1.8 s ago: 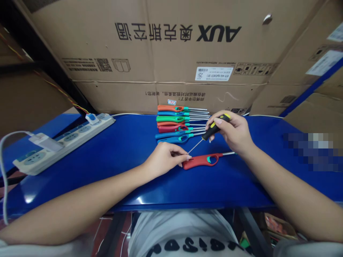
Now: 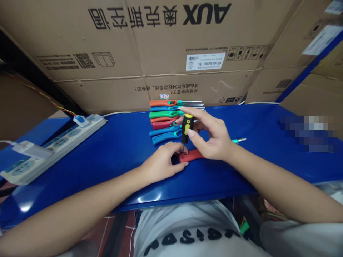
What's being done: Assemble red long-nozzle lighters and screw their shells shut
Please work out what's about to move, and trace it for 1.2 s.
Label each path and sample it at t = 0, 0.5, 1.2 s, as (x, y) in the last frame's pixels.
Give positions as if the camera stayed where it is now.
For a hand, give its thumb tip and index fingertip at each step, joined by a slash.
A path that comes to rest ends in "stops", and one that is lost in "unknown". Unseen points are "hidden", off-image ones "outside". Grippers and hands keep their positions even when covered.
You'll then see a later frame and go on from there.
right hand: (186, 135)/(179, 111) (190, 125)/(174, 108) (188, 127)/(174, 116)

